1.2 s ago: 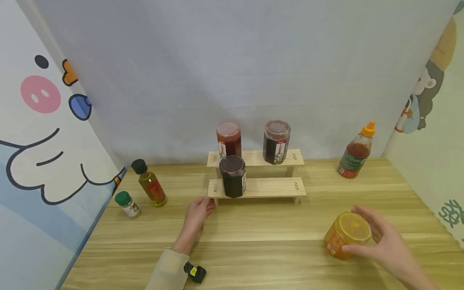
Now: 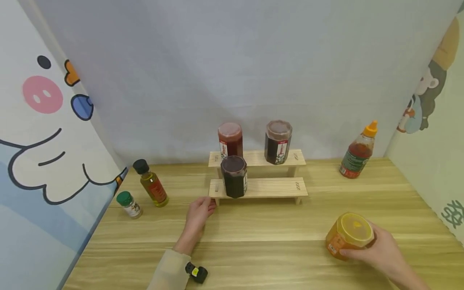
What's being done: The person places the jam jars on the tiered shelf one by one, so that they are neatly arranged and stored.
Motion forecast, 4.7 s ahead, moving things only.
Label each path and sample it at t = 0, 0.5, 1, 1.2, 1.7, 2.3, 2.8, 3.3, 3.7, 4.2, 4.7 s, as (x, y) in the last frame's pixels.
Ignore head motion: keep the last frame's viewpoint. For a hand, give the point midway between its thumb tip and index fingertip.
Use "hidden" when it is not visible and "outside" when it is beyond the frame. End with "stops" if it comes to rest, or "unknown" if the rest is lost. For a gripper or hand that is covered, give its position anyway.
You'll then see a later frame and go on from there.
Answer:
orange jam jar with yellow lid: (349, 236) (346, 231) (335, 219) (329, 212) (315, 194) (297, 180) (285, 175) (283, 174) stops
right hand: (335, 230) (333, 225) (321, 215) (316, 209) (302, 193) (286, 178) (276, 175) (273, 174) (273, 174) (273, 175) (276, 173)

